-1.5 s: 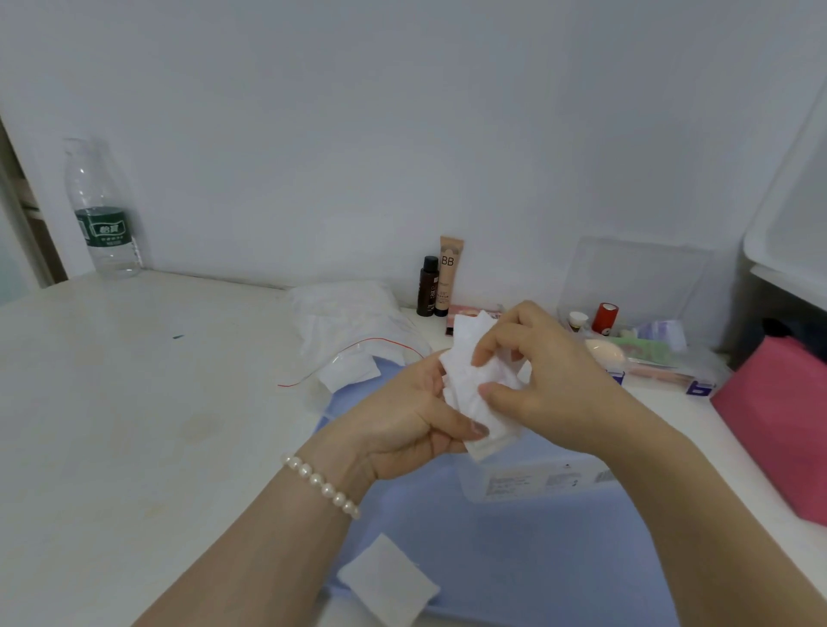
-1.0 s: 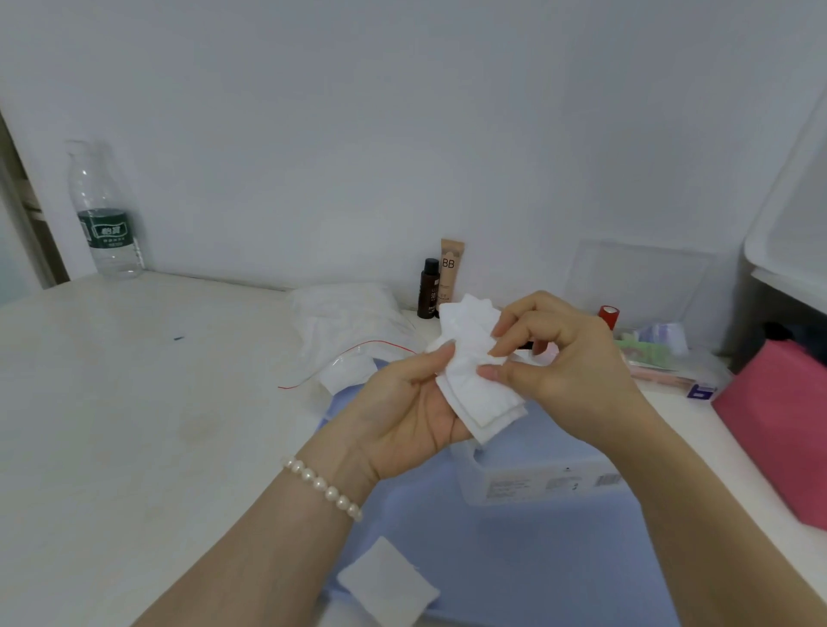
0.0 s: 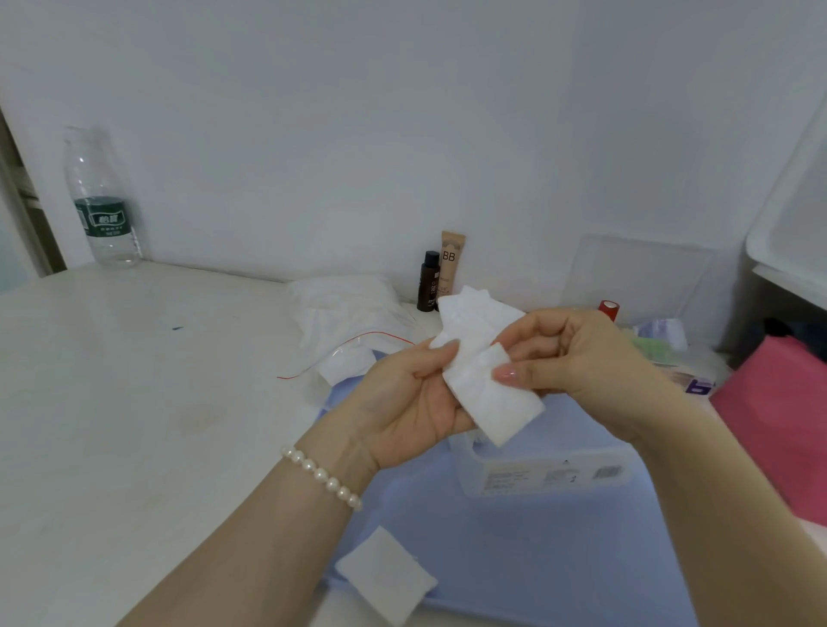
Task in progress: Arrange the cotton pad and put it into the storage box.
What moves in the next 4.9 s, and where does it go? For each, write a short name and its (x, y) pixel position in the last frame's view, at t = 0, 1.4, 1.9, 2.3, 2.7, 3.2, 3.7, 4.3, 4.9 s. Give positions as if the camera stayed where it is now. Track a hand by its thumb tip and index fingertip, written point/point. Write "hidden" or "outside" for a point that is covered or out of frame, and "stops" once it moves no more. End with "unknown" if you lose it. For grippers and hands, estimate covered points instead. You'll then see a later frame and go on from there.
stack of white cotton pads: (485, 362) (493, 359) (491, 360) (482, 364) (487, 358) (485, 348) (492, 354) (503, 358) (500, 383)
left hand: (470, 349)/(503, 335) (492, 354)/(521, 343) (462, 335)/(510, 339) (471, 333)/(504, 338) (469, 349)/(499, 347) (462, 336)/(498, 336) (467, 354)/(490, 348) (480, 376)/(493, 353) (493, 392)/(513, 371)
right hand: (492, 382)/(494, 354) (492, 370)/(500, 354) (482, 361)/(500, 339) (487, 375)/(506, 360) (504, 370)/(521, 360) (492, 357)/(514, 345) (516, 329)/(530, 325) (563, 340)/(548, 319) (504, 404)/(509, 384)

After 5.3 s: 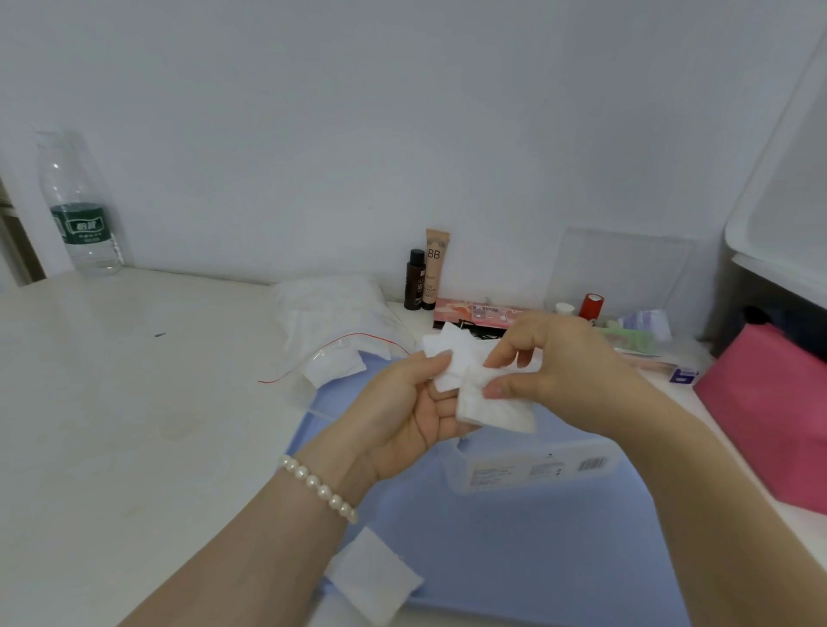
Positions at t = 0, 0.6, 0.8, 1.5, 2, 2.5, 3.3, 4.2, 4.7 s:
stack of white cotton pads: (478, 378) (490, 377) (491, 376) (473, 381) (471, 356) (427, 346) (424, 358) (460, 381) (456, 394)
white cotton pad: (373, 575) (373, 575) (373, 575) (373, 575) (373, 575) (373, 575) (381, 517) (469, 385) (459, 395)
left hand: (456, 355)/(485, 356) (473, 386)/(499, 371) (472, 371)/(499, 370) (447, 355)/(479, 360) (442, 347)/(476, 345) (429, 350)/(442, 344) (424, 363)/(438, 354) (461, 412)/(484, 372) (435, 441)/(475, 405)
right hand: (475, 388)/(479, 366) (493, 372)/(503, 357) (491, 369)/(502, 353) (471, 367)/(471, 350) (469, 346)/(477, 315) (452, 335)/(473, 333) (401, 497)/(382, 512) (462, 356)/(449, 326) (452, 368)/(440, 345)

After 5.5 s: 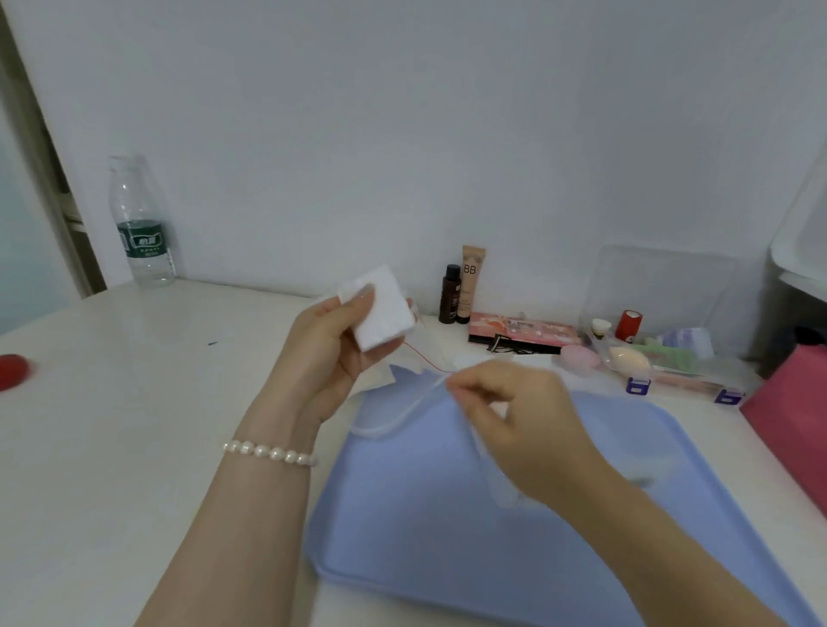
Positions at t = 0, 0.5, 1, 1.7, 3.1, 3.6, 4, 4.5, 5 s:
stack of white cotton pads: (377, 308) (348, 310) (353, 307) (341, 304) (443, 338) (454, 350) (423, 336) (434, 343) (447, 351)
loose bunch of cotton pads: hidden hidden hidden hidden (543, 368) (577, 356) (476, 434) (480, 438) (525, 380)
white cotton pad: hidden hidden hidden hidden (550, 429) (580, 420) (502, 502) (518, 515) (517, 514)
white cotton pad: hidden hidden hidden hidden (512, 414) (527, 425) stops
left hand: (375, 295)/(391, 294) (346, 297)/(356, 296) (348, 295)/(359, 294) (336, 293)/(348, 293) (439, 324)/(454, 324) (454, 332)/(456, 329) (421, 319)/(421, 317) (434, 324)/(432, 323) (448, 334)/(447, 329)
right hand: (455, 385)/(438, 387) (372, 412)/(373, 428) (364, 401)/(366, 391) (367, 397)/(367, 385) (548, 364)/(559, 354) (598, 345)/(588, 326) (475, 428)/(469, 423) (485, 412)/(489, 405) (526, 370)/(545, 351)

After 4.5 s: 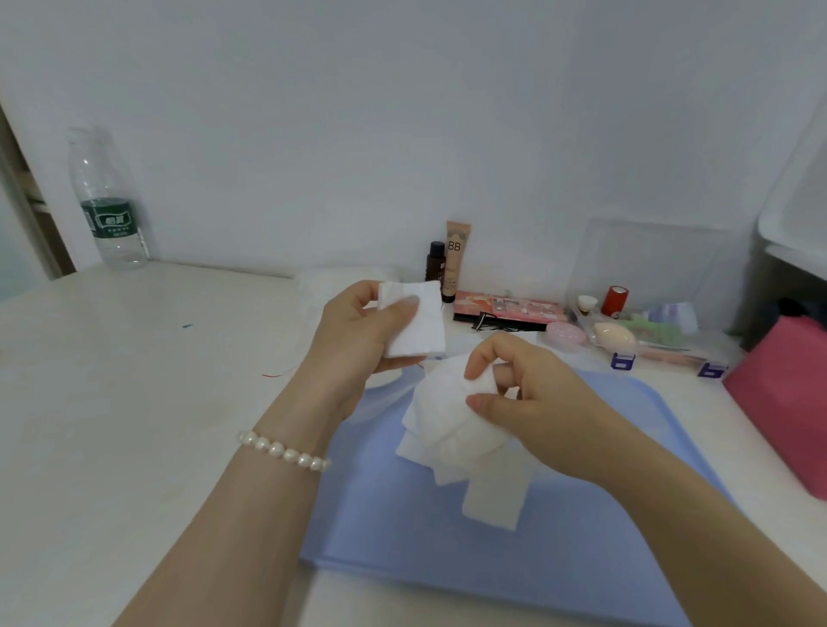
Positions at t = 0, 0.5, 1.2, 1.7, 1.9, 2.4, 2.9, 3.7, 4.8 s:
stack of white cotton pads: (412, 319) (425, 327) (477, 363) (487, 359) (497, 372) (491, 369) (504, 383) (485, 356) (496, 356)
loose bunch of cotton pads: (459, 415) (505, 354) (520, 359) (557, 347) (528, 358) (579, 342) (529, 373) (565, 355) (514, 371)
left hand: (411, 299)/(409, 298) (426, 310)/(425, 304) (496, 363)/(506, 343) (481, 363)/(505, 349) (496, 379)/(525, 361) (497, 369)/(512, 354) (484, 339)/(516, 363) (504, 366)/(503, 348) (476, 319)/(516, 332)
right hand: (465, 389)/(467, 381) (506, 344)/(525, 324) (490, 331)/(500, 312) (554, 355)/(532, 321) (481, 355)/(478, 301) (566, 334)/(572, 344) (495, 372)/(511, 372) (581, 290)/(534, 300) (492, 346)/(500, 332)

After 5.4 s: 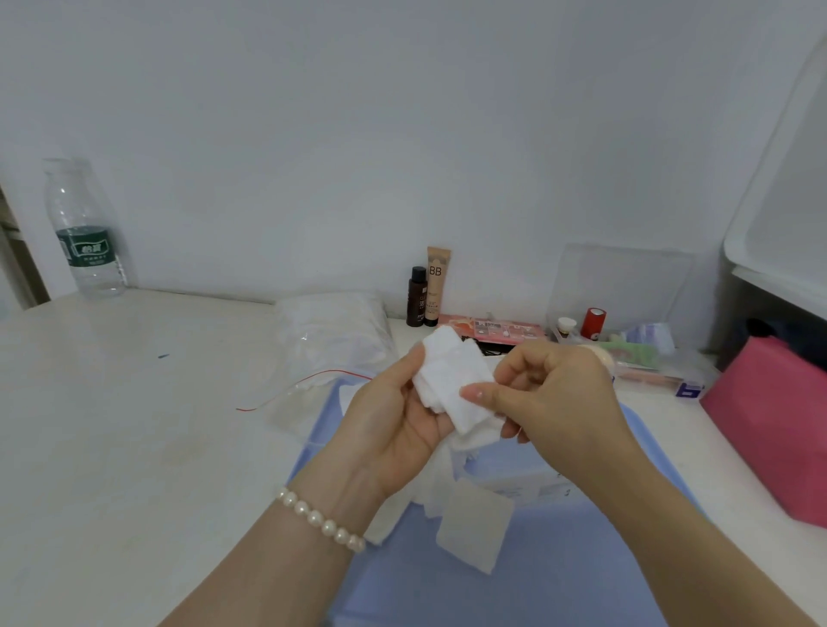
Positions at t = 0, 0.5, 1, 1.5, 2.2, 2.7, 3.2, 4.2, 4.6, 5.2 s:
stack of white cotton pads: (451, 375) (456, 374) (460, 376) (402, 351) (445, 380) (486, 408) (487, 404) (412, 356) (446, 373) (448, 378)
white cotton pad: (476, 434) (476, 429) (477, 425) (477, 422) (533, 354) (497, 400) (487, 400) hidden hidden hidden
white cotton pad: hidden hidden hidden (434, 415) hidden hidden hidden (486, 346) (450, 360) (448, 374)
left hand: (427, 346)/(461, 348) (451, 365)/(470, 370) (426, 327)/(475, 357) (408, 336)/(417, 340) (457, 366)/(465, 369) (482, 368)/(506, 380) (452, 341)/(505, 379) (417, 342)/(424, 340) (460, 376)/(472, 367) (417, 332)/(466, 358)
right hand: (457, 386)/(493, 388) (458, 369)/(479, 385) (463, 367)/(486, 386) (483, 385)/(509, 398) (530, 356)/(539, 316) (497, 359)/(505, 327) (489, 361)/(499, 345) (490, 354)/(501, 367) (465, 366)/(472, 353) (457, 382)/(443, 361)

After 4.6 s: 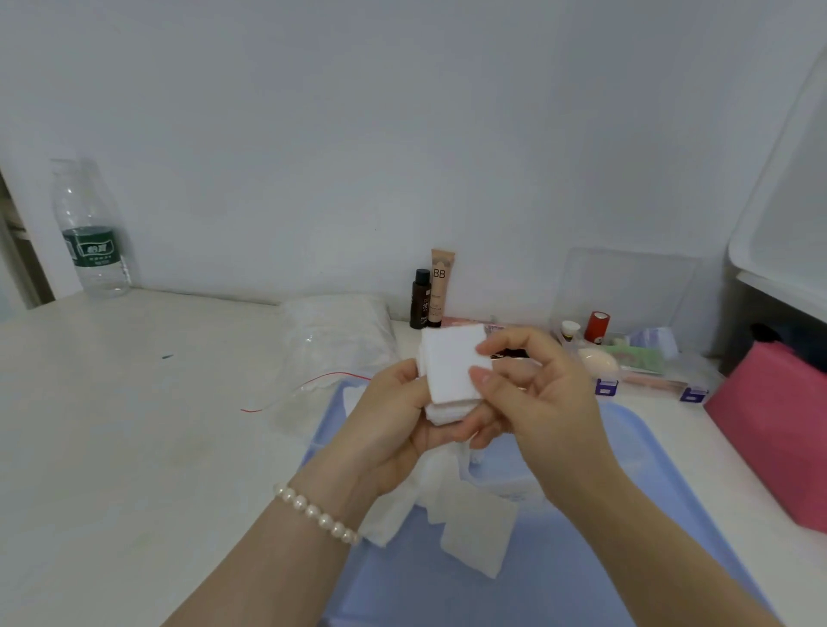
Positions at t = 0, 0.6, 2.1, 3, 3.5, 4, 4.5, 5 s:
stack of white cotton pads: (452, 376) (454, 381) (472, 398) (394, 345) (387, 345) (432, 368) (452, 372) (461, 376)
white cotton pad: (479, 529) (479, 529) (479, 391) hidden hidden hidden hidden hidden
pair of white cotton pads: (437, 481) (437, 481) (437, 481) (437, 481) (412, 474) (500, 367) (462, 405) (466, 406)
left hand: (466, 379)/(477, 370) (423, 334)/(472, 361) (490, 393)/(486, 375) (399, 321)/(413, 330) (392, 319)/(403, 329) (437, 344)/(442, 341) (455, 365)/(474, 372) (437, 335)/(485, 368)
right hand: (472, 369)/(479, 356) (464, 385)/(450, 364) (480, 385)/(489, 359) (473, 363)/(476, 362) (418, 456)/(422, 441) (494, 341)/(470, 352) (460, 358)/(457, 389) (470, 360)/(467, 389)

